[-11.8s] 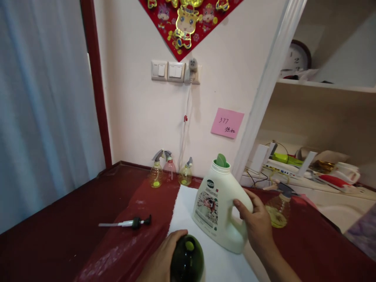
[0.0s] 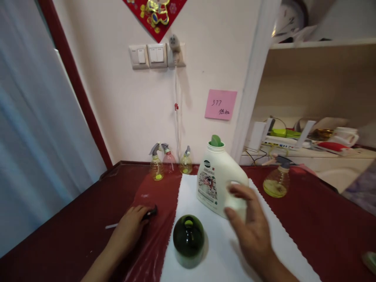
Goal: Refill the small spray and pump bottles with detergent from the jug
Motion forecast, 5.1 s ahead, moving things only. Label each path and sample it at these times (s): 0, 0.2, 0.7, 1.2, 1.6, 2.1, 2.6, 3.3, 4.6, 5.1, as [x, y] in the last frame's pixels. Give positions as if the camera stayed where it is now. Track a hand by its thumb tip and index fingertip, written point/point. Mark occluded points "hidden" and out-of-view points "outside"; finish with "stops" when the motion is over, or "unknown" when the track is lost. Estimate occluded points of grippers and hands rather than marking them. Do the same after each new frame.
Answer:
black pump head with tube: [146, 215] [148, 210] [162, 183] [187, 212] [187, 217] [187, 214] [185, 217] [189, 213] [188, 218] [187, 218]
left hand: [147, 219]/[154, 210] [149, 213]/[153, 207] [162, 182]/[153, 173] [189, 219]/[182, 206] [193, 227]/[184, 214] [192, 222]/[187, 212] [186, 223]/[184, 211] [185, 219]/[186, 208] [190, 224]/[186, 213] [195, 225]/[185, 211]
right hand: [228, 206]/[234, 187] [188, 261]/[200, 206] [184, 275]/[190, 212] [183, 274]/[189, 211] [182, 274]/[189, 212] stops

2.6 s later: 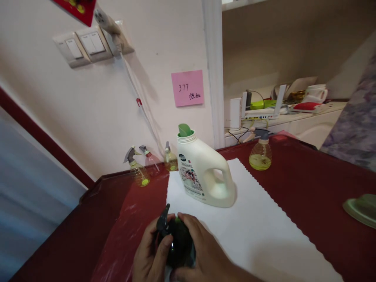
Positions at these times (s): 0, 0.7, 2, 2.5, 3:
left hand: [167, 233]/[166, 219] [164, 230]/[166, 215] [170, 233]/[167, 221] [175, 233]/[165, 219] [169, 239]/[164, 219]

